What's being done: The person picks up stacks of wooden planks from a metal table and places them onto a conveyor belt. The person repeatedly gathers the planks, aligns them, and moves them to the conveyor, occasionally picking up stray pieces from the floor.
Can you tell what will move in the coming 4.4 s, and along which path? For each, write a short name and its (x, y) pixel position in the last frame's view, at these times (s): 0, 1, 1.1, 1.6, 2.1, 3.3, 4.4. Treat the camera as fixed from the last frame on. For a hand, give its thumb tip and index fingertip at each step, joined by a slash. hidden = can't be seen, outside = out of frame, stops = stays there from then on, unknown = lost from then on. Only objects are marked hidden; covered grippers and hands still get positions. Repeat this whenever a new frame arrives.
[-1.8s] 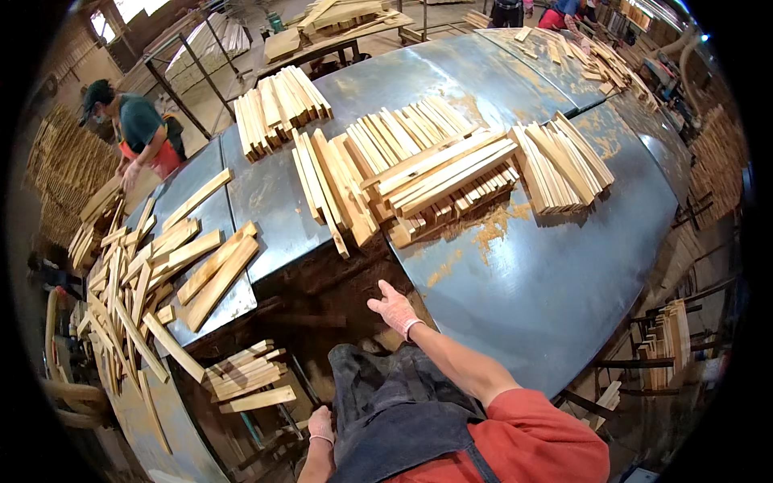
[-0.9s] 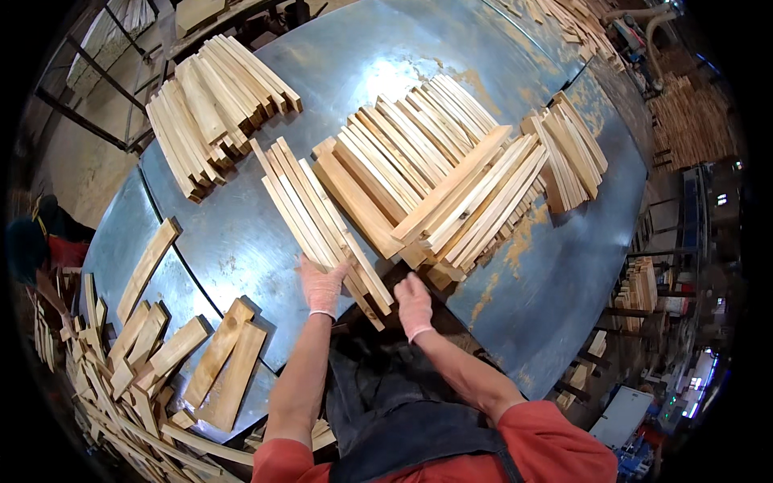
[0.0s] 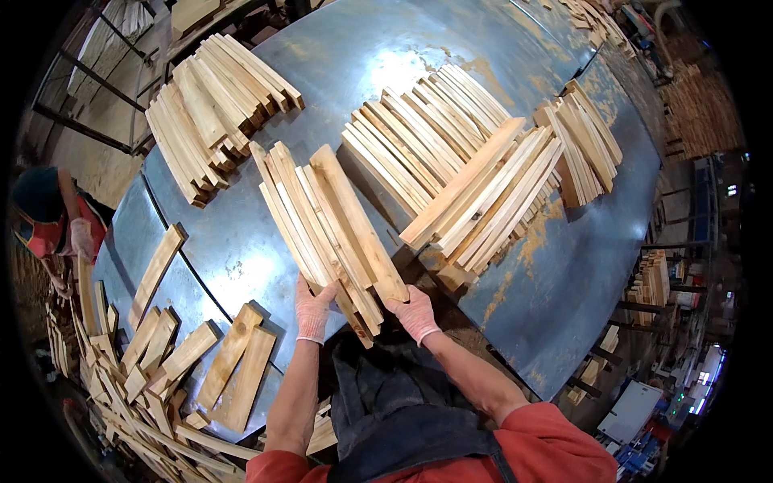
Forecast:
bundle of narrow wooden planks: (329, 232) (321, 281) (329, 284) (313, 472) outside outside outside
left hand: (336, 284)/(314, 265) (344, 324)/(300, 308) (350, 330)/(305, 314) outside outside outside outside
right hand: (388, 302)/(393, 293) (351, 295)/(359, 286) (357, 299)/(364, 289) (360, 448)/(344, 430) outside outside outside

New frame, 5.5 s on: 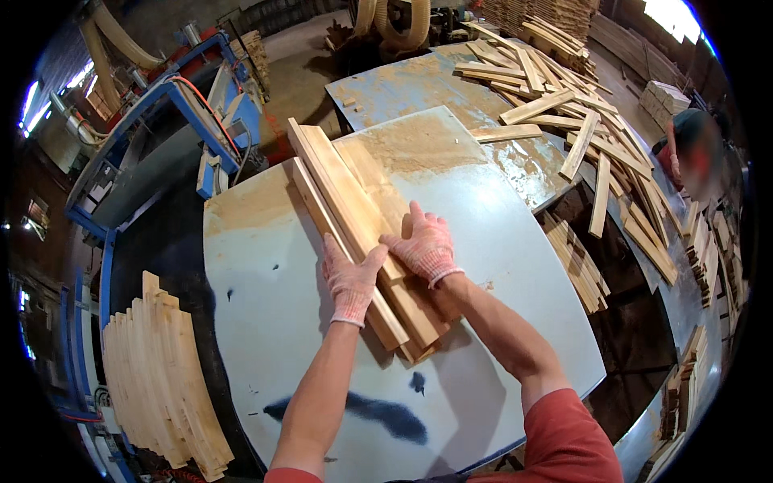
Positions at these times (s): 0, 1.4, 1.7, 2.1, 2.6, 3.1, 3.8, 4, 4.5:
small stack of wooden planks: (368, 235) (321, 382) (328, 382) (322, 390) (313, 399) (302, 399) (298, 381) (294, 382) (298, 390)
left hand: (383, 251)/(327, 236) (315, 435)/(284, 399) (316, 414)/(275, 376) (312, 419)/(271, 385) (311, 423)/(287, 388) (303, 450)/(289, 425) (328, 419)/(279, 380) (323, 419)/(277, 382) (316, 424)/(290, 393)
right hand: (385, 241)/(415, 211) (331, 411)/(359, 359) (364, 403)/(398, 339) (427, 394)/(450, 349) (347, 436)/(356, 395) (330, 424)/(352, 371) (412, 385)/(436, 359) (380, 400)/(399, 380) (335, 390)/(347, 378)

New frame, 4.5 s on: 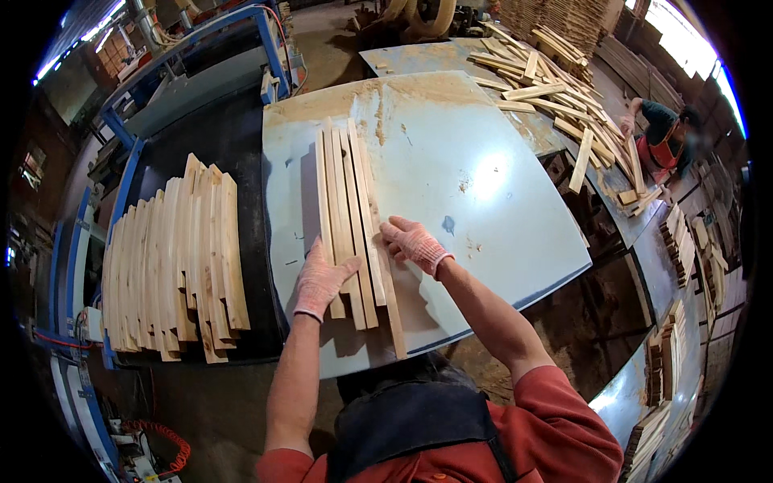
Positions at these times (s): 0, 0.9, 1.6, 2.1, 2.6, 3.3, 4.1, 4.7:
small stack of wooden planks: (348, 229) (307, 242) (327, 236) (331, 226) (245, 246) stops
wide plank with a dark knot: hidden (373, 225) (419, 218) (364, 237) (279, 247) (357, 218) (366, 219) (366, 219)
left hand: (360, 262)/(336, 238) (326, 278)/(313, 276) (344, 279)/(321, 270) (356, 284)/(301, 255) (276, 300)/(246, 281) (306, 281)/(288, 277) (141, 312)/(125, 307) (99, 331)/(85, 327)
right hand: (382, 228)/(385, 233) (355, 257)/(346, 221) (427, 247)/(436, 203) (359, 271)/(366, 245) (279, 274)/(288, 259) (361, 243)/(359, 234) (312, 254)/(326, 216) (289, 273)/(300, 258)

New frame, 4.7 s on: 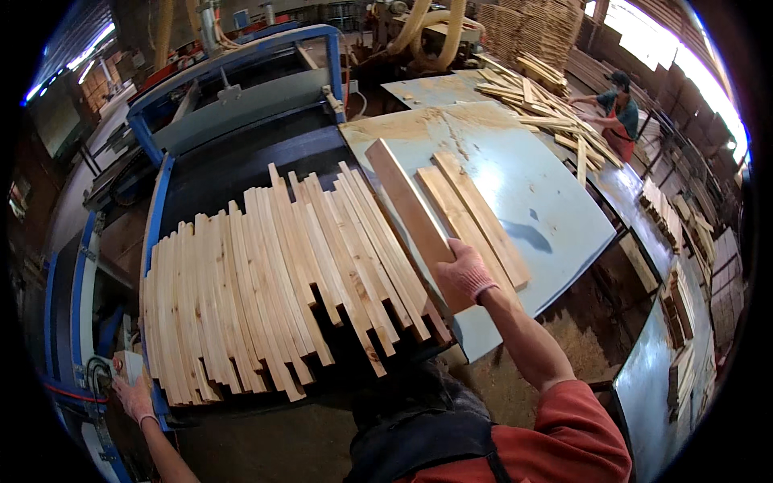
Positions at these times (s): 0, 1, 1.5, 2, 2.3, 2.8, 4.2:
wide plank with a dark knot: (481, 217) (481, 217) (481, 217) (481, 217) (481, 217) (481, 217) (511, 244)
wide wooden plank: (460, 229) (460, 229) (460, 229) (466, 232) (468, 229) (483, 219) hidden
wide reddish wooden plank: (418, 223) (395, 231) (371, 167) (371, 167) (371, 167) (368, 165) hidden
left hand: (137, 380)/(114, 376) (136, 386)/(114, 379) (189, 373)/(192, 364) (325, 356)/(335, 346) (383, 270)/(376, 256) (373, 193)/(359, 194) (444, 258)/(428, 243)
right hand: (439, 266)/(441, 253) (400, 257)/(403, 255) (416, 250)/(427, 233) (481, 293)/(493, 265) (479, 290)/(495, 262) (474, 292)/(487, 267) (521, 298)/(524, 289)

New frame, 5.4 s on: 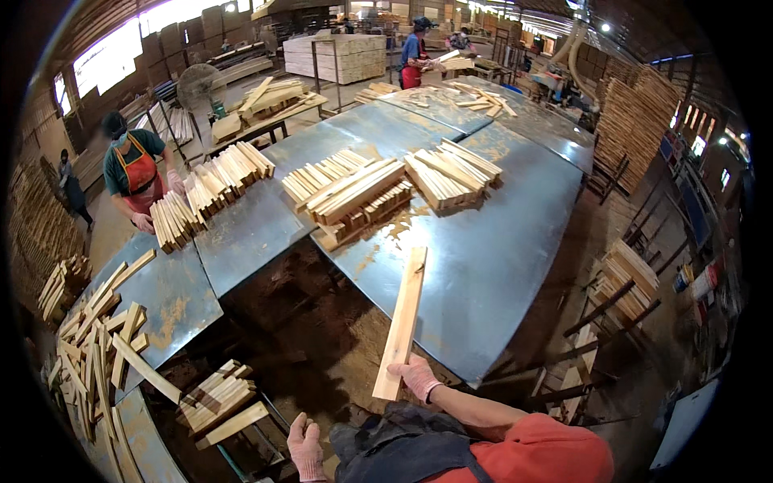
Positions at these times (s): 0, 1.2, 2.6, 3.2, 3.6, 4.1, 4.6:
single pale wooden plank: hidden (262, 143) (259, 150) (265, 128) (242, 121) (188, 161) (226, 148)
left hand: (314, 423)/(304, 413) (285, 305)/(281, 310) (239, 271)/(238, 279) (246, 187)/(238, 182) (250, 177)/(239, 159) (197, 216)/(189, 218) (194, 214)/(186, 217)
right hand: (390, 366)/(392, 359) (352, 216)/(355, 223) (272, 179)/(279, 178) (292, 123)/(302, 113) (278, 98)/(291, 91) (223, 152)/(226, 154) (223, 191)/(224, 189)

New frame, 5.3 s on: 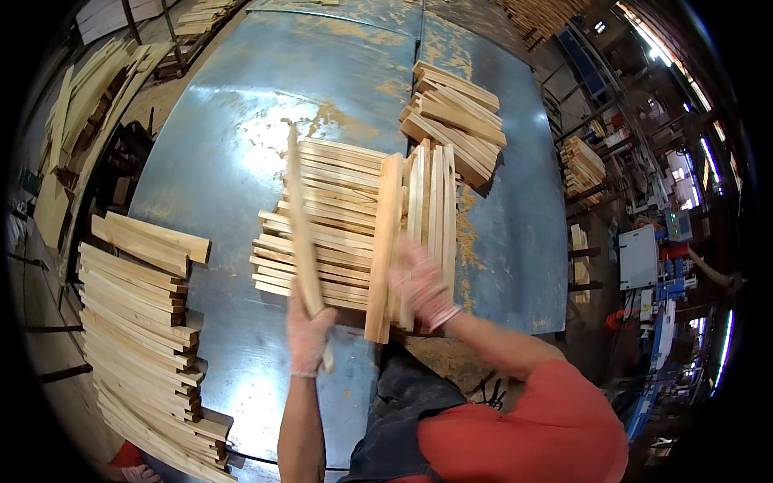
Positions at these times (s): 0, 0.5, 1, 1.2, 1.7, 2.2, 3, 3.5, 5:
single pale wooden plank: (303, 242) (377, 243) (390, 222) (398, 224) (383, 204) (387, 220) hidden hidden hidden
bunch of pale wooden slats: (423, 229) (425, 242) (429, 231) (431, 229) (421, 232) (418, 228) (370, 195) (370, 195) hidden
wide row of wooden planks: (139, 296) (139, 296) (139, 296) (139, 296) (139, 296) (139, 296) (144, 310) (145, 299) (180, 313)
left hand: (332, 313)/(301, 276) (389, 303)/(367, 279) (393, 277)/(384, 272) (393, 281)/(379, 271) (391, 270)/(373, 258) (386, 277)/(374, 271) (204, 397)/(207, 401) (218, 372)/(220, 379) (181, 378)/(171, 374)
right hand: (390, 276)/(400, 245) (434, 243)/(443, 250) (439, 246)/(442, 250) (445, 244)/(439, 251) (443, 248)/(447, 248) (444, 230)/(457, 212) (172, 246)/(183, 235) (172, 234)/(180, 231) (198, 243)/(200, 241)

